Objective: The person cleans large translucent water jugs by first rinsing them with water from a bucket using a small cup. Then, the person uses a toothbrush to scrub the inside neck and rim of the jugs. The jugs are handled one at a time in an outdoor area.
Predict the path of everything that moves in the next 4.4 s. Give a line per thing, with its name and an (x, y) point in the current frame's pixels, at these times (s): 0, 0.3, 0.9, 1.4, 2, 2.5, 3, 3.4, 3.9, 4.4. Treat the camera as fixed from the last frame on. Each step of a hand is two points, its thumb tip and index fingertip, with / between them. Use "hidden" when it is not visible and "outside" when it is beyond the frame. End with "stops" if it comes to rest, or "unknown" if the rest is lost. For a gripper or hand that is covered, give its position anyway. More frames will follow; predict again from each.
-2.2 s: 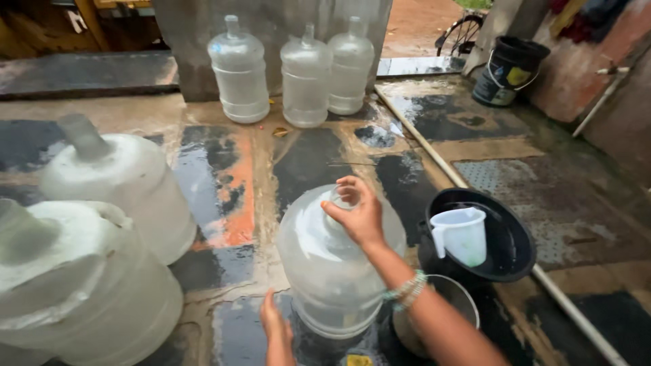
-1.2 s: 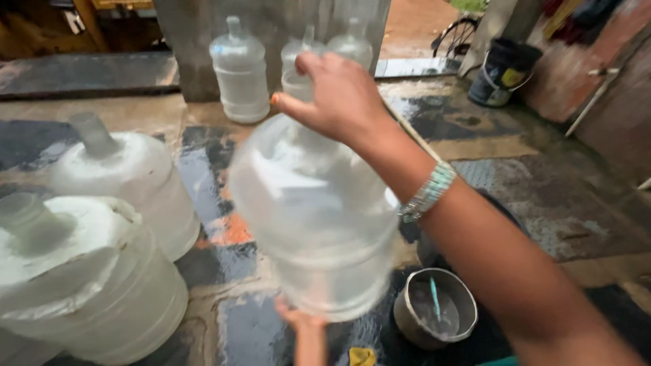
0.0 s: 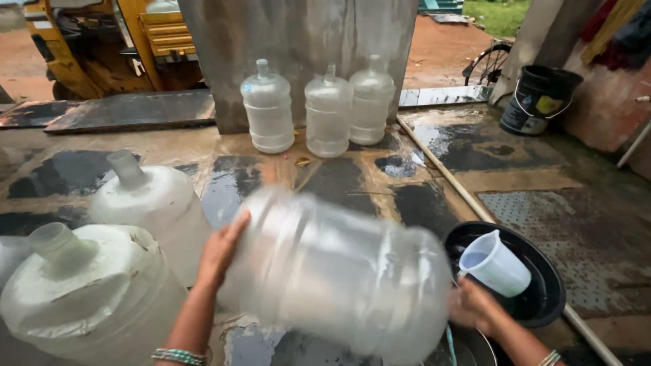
large translucent water jug: (336, 277) (339, 272) (337, 278) (336, 201) (334, 310) (341, 247) (326, 275) (340, 246) (325, 276) (346, 267)
left hand: (243, 216)/(241, 231) (245, 231)/(238, 242) (257, 248)/(230, 254) (159, 215)/(181, 212) (253, 261)/(234, 276) (208, 231)/(221, 224) (198, 228)/(214, 230) (194, 229)/(211, 222) (227, 241)/(222, 250) (228, 239)/(238, 235)
right hand: (461, 274)/(449, 289) (475, 265)/(463, 271) (456, 265)/(443, 274) (502, 223)/(471, 222) (460, 277)/(451, 307) (473, 262)/(454, 273) (458, 268)/(441, 284) (486, 251)/(468, 253) (463, 257)/(452, 275) (469, 253)/(451, 264)

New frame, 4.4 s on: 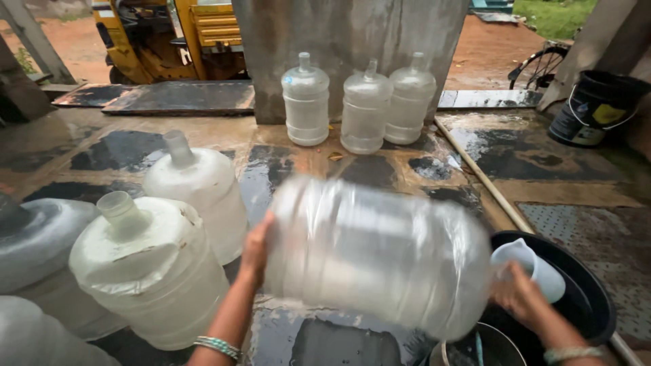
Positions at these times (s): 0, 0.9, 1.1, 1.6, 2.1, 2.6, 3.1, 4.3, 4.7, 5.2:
large translucent water jug: (376, 256) (377, 256) (360, 290) (398, 195) (373, 299) (383, 191) (374, 309) (375, 201) (373, 244) (369, 212)
left hand: (265, 218)/(273, 216) (275, 223)/(278, 226) (294, 245)/(275, 255) (213, 213)/(229, 199) (295, 242)/(271, 255) (245, 223)/(234, 177) (302, 251)/(274, 261) (240, 212)/(241, 193) (290, 238)/(270, 223) (255, 217)/(234, 188)
right hand: (508, 254)/(486, 264) (519, 261)/(498, 264) (492, 284)/(482, 299) (606, 227)/(575, 223) (501, 275)/(489, 306) (563, 231)/(524, 227) (498, 288)/(487, 308) (559, 238)/(537, 239) (519, 267)/(501, 272) (534, 246)/(507, 255)

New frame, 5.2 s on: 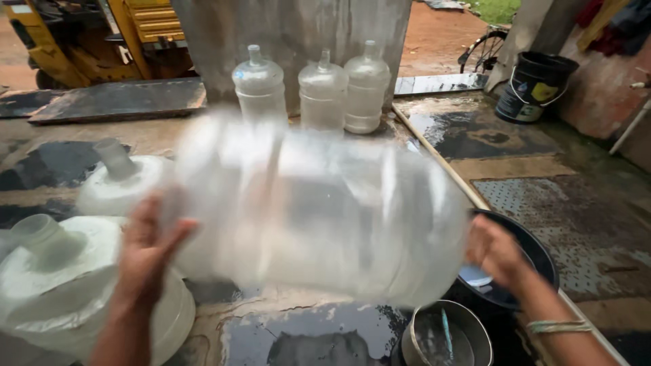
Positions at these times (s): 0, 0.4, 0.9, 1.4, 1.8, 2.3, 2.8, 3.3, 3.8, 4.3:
large translucent water jug: (320, 208) (330, 235) (327, 217) (335, 228) (330, 256) (339, 225) (319, 238) (339, 232) (329, 229) (341, 247)
left hand: (192, 230)/(170, 200) (231, 241)/(218, 224) (201, 235)/(182, 208) (231, 252)/(213, 222) (227, 247)/(216, 247) (241, 248)/(223, 222) (210, 240)/(194, 229) (236, 256)/(213, 227) (210, 236)/(191, 219) (248, 250)/(230, 236)
right hand: (480, 223)/(457, 234) (471, 234)/(451, 238) (485, 219)/(461, 227) (476, 227)/(456, 241) (465, 236)/(454, 254) (477, 231)/(456, 238) (471, 237)/(457, 244) (480, 237)/(465, 243) (479, 229)/(459, 235) (477, 240)/(463, 255)

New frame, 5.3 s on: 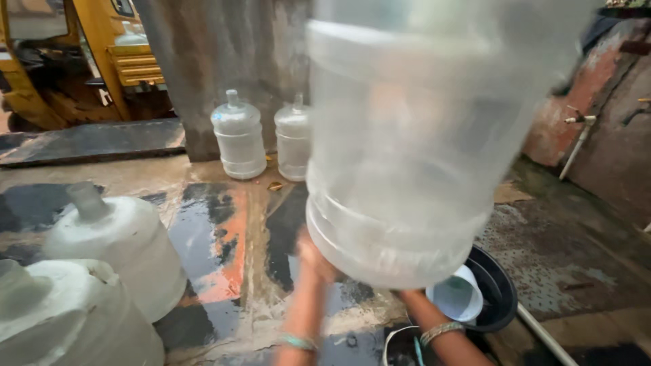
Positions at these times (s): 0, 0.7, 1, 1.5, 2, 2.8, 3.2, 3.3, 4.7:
large translucent water jug: (422, 127) (408, 145) (434, 159) (417, 158) (422, 161) (399, 140) (424, 131) (438, 154) (348, 162)
left hand: (308, 221)/(330, 210) (367, 287)/(379, 279) (374, 284)/(387, 278) (396, 308)/(408, 308) (401, 308)/(417, 319) (383, 290)/(399, 287) (388, 281)/(404, 274) (389, 280)/(405, 273) (286, 267)/(305, 256)
right hand: (383, 253)/(393, 240) (364, 277)/(375, 268) (369, 281)/(383, 268) (403, 271)/(419, 259) (404, 281)/(418, 268) (389, 264)/(405, 259) (393, 266)/(406, 258) (394, 265)/(407, 256) (284, 261)/(299, 239)

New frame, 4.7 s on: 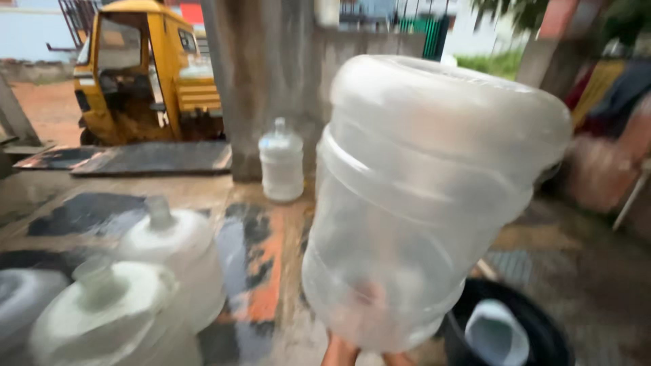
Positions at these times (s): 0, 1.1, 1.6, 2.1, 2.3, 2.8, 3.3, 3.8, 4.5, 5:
large translucent water jug: (412, 198) (291, 180) (411, 183) (423, 168) (417, 174) (396, 195) (295, 202) (489, 197) (469, 180) (301, 183)
left hand: (339, 297)/(359, 288) (271, 258)/(296, 236) (291, 242)/(311, 228) (301, 246)/(330, 225) (290, 239)/(311, 224) (301, 253)/(320, 234) (248, 259)/(284, 236) (305, 260)/(339, 232) (326, 257)/(344, 231) (258, 253)/(300, 231)
right hand: (346, 291)/(361, 271) (396, 303)/(404, 277) (406, 315)/(409, 282) (401, 318)/(418, 278) (398, 319)/(414, 282) (408, 309)/(426, 272) (400, 314)/(417, 278) (430, 300)/(450, 273) (425, 300)/(444, 274) (382, 335)/(395, 299)

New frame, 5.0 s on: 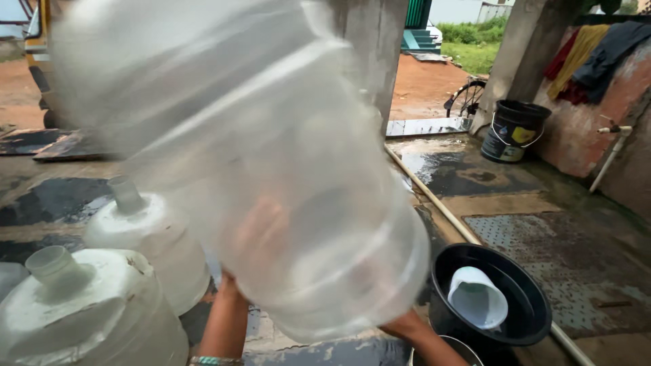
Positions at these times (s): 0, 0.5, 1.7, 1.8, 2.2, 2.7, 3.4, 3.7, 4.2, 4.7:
large translucent water jug: (264, 153) (457, 164) (295, 183) (264, 172) (420, 180) (229, 183) (409, 188) (235, 176) (423, 176) (284, 164)
left hand: (219, 230)/(265, 204) (284, 225)/(305, 204) (211, 234)/(256, 207) (204, 232)/(250, 206) (258, 234)/(290, 200) (203, 235)/(249, 209) (215, 222)/(251, 199) (203, 230)/(242, 204) (234, 222)/(269, 201) (211, 230)/(253, 201)
right hand: (356, 303)/(369, 267) (378, 273)/(396, 245) (360, 300)/(366, 252) (355, 305)/(362, 257) (371, 281)/(390, 242) (351, 306)/(358, 253) (372, 280)/(385, 238) (365, 287)/(375, 246) (378, 274)/(391, 242) (358, 272)/(373, 237)

